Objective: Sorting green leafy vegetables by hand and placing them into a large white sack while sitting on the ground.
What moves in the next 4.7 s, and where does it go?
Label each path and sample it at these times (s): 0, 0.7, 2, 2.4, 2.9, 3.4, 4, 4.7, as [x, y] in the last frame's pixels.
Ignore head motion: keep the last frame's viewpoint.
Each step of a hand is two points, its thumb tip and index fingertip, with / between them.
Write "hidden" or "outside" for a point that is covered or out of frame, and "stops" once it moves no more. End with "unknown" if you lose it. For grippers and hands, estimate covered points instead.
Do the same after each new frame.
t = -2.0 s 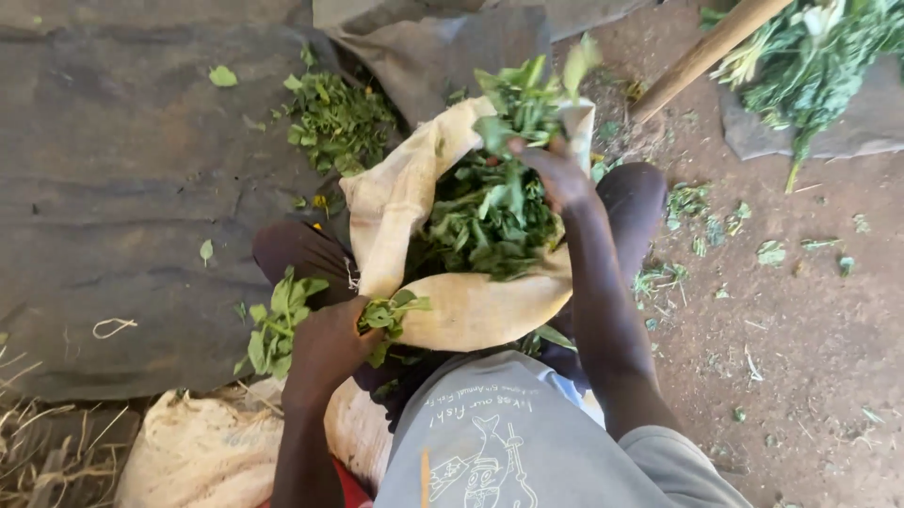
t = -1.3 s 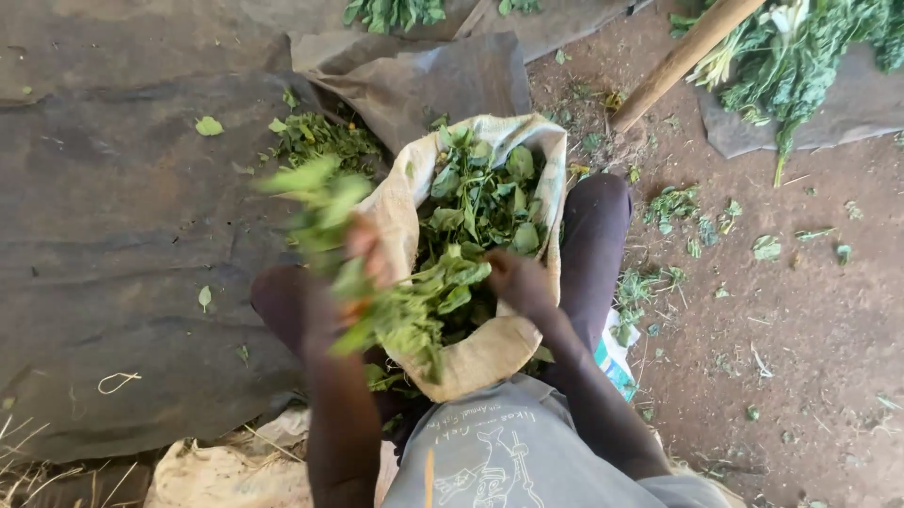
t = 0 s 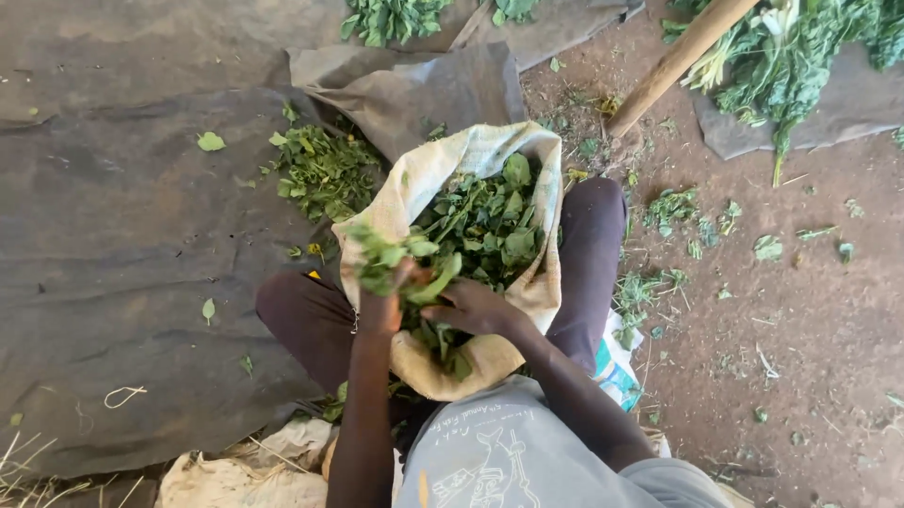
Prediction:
large bunch of leafy greens: [410, 282] [389, 309] [422, 296] [371, 298] [328, 311] [326, 314] [337, 323] [390, 281]
left hand: [414, 259]/[413, 260] [400, 302]/[409, 308] [442, 313]/[427, 284] [371, 306]/[370, 270] [317, 310]/[303, 300] [324, 319]/[303, 301] [352, 312]/[298, 269] [418, 255]/[398, 227]
right hand: [433, 313]/[420, 291] [538, 186]/[534, 158] [454, 244]/[431, 227] [440, 276]/[473, 222] [460, 343]/[460, 335] [474, 237]/[499, 216] [513, 222]/[513, 207] [430, 294]/[428, 279]

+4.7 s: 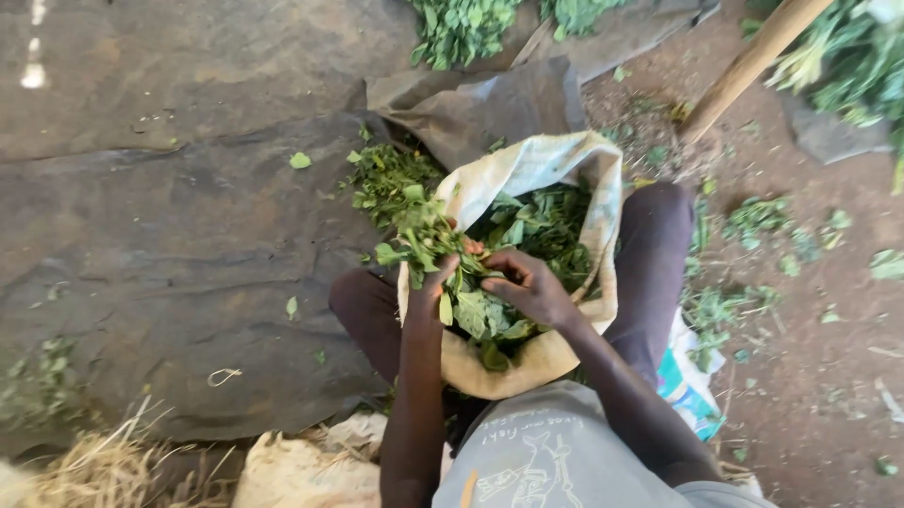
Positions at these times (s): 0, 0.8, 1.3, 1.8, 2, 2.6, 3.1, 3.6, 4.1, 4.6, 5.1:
large bunch of leafy greens: [449, 268] [474, 259] [499, 249] [442, 282] [413, 276] [412, 282] [418, 281] [415, 286] [401, 307] [341, 320] [359, 308]
left hand: [477, 244]/[458, 218] [494, 237]/[449, 212] [420, 261]/[414, 235] [460, 279]/[464, 248] [416, 293]/[420, 277] [426, 287]/[428, 281] [439, 302]/[441, 279] [437, 287]/[429, 274] [423, 297]/[436, 285] [372, 331]/[353, 306] [397, 316]/[384, 297]
right hand: [487, 279]/[485, 265] [478, 305]/[485, 217] [493, 275]/[500, 252] [462, 305]/[444, 273] [541, 191]/[541, 193] [580, 215]/[589, 168] [580, 224]/[595, 187] [603, 234]/[612, 195] [550, 325]/[534, 317] [563, 281]/[576, 270] [534, 258]/[540, 251]

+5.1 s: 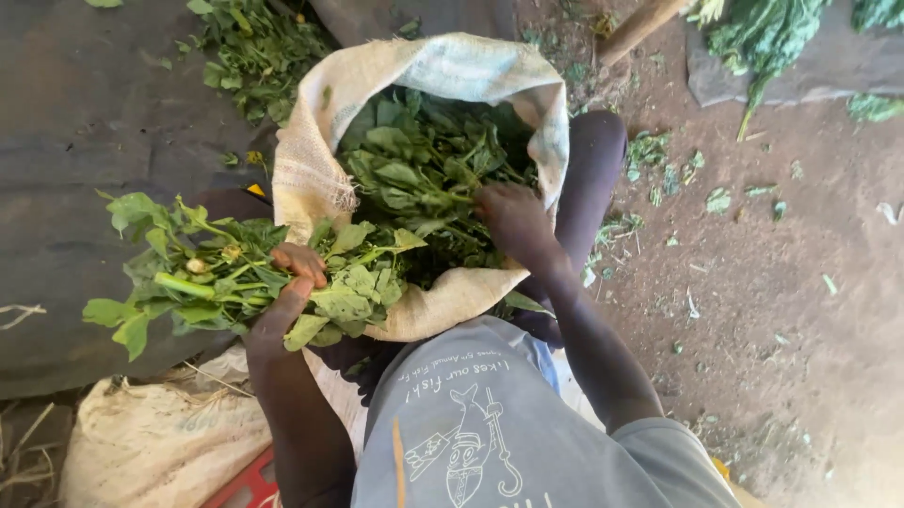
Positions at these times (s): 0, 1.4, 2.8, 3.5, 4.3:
large bunch of leafy greens: [254, 275] [281, 279] [295, 256] stops
small sprig with yellowed leaf: hidden hidden [482, 146] [567, 147] [503, 180]
left hand: [307, 281]/[291, 261] [309, 283]/[320, 267] [340, 269]/[340, 255] [312, 281]/[333, 238] [331, 291]/[335, 248]
right hand: [469, 209]/[475, 201] [490, 226]/[505, 206] [530, 161]/[533, 160] [551, 178]/[560, 152] [520, 192]/[519, 177]

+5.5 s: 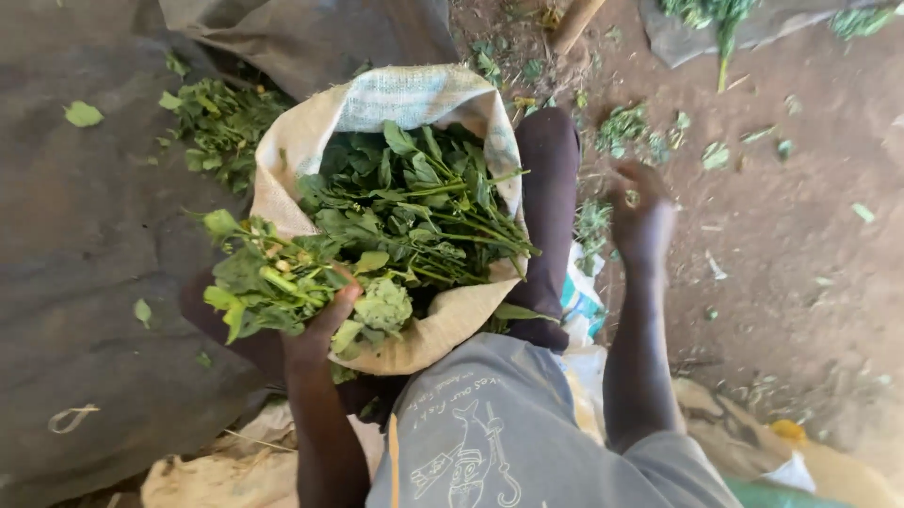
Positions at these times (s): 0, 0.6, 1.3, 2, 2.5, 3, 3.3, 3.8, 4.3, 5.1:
large bunch of leafy greens: [304, 286] [310, 288] [329, 281] [311, 296] [297, 293] [289, 307] [266, 301] [422, 222] [318, 222] [307, 265]
handful of leafy green stems: [445, 190] [445, 190] [445, 190] [445, 190] [436, 176] [442, 156] [421, 155] hidden hidden hidden
left hand: [350, 298]/[342, 266] [358, 308]/[341, 285] [318, 295]/[352, 276] [348, 316]/[328, 292] [336, 308]/[324, 278] [329, 315]/[314, 287] [330, 314]/[315, 277] [458, 284]/[449, 198] [332, 221]/[328, 195] [297, 281]/[297, 227]
right hand: [611, 180]/[616, 172] [475, 212]/[484, 196] [510, 210]/[516, 202] [484, 224]/[489, 216] [498, 233]/[506, 208] [506, 189]/[504, 190] [507, 201]/[508, 205] [488, 238]/[461, 177] [390, 232]/[370, 181] [439, 144]/[427, 143]

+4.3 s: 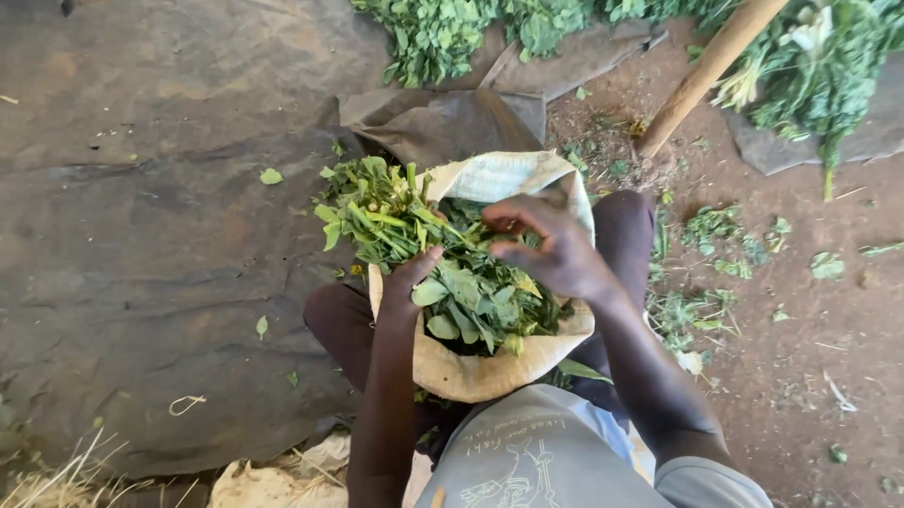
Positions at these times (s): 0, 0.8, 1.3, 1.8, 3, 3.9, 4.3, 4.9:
large bunch of leafy greens: [427, 254] [414, 280] [441, 285] [431, 288] [459, 283] [434, 287] [435, 282] [346, 300]
left hand: [439, 252]/[438, 237] [403, 292]/[414, 249] [456, 319]/[466, 272] [454, 341]/[454, 292] [458, 326]/[457, 280] [437, 294]/[438, 246] [459, 309]/[463, 303] [355, 309]/[344, 280]
right hand: [492, 251]/[485, 210] [543, 192]/[534, 190] [464, 253]/[474, 253] [582, 205]/[615, 179] [472, 273]/[475, 260] [595, 209]/[599, 189] [448, 223]/[454, 196] [547, 294]/[554, 276]

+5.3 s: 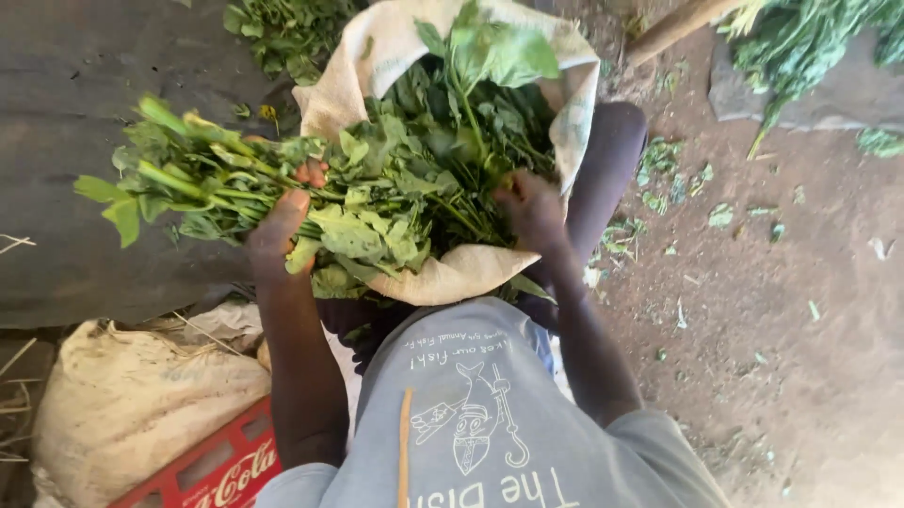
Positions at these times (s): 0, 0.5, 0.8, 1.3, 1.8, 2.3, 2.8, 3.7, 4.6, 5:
large bunch of leafy greens: [275, 190] [270, 187] [279, 180] [282, 182] [289, 196] [314, 169] [328, 154] [450, 156] [321, 126] [201, 147]
handful of long leafy stems: [487, 92] [520, 110] [493, 117] [486, 115] [510, 125] [507, 105] [573, 107] hidden hidden hidden
left hand: [304, 192]/[308, 174] [306, 192]/[307, 175] [311, 191]/[311, 169] [312, 197]/[315, 174] [320, 216]/[329, 179] [370, 198]/[351, 165] [382, 169]/[380, 177] [418, 148]/[423, 131] [344, 128]/[295, 89] [203, 130]/[225, 124]
right hand: [502, 184]/[504, 181] [569, 189]/[562, 164] [509, 209]/[530, 190] [492, 203]/[514, 201] [580, 197]/[581, 160] [528, 220]/[546, 183] [654, 176]/[647, 158] [458, 207]/[513, 115] [533, 157]/[533, 116] [473, 213]/[489, 191]

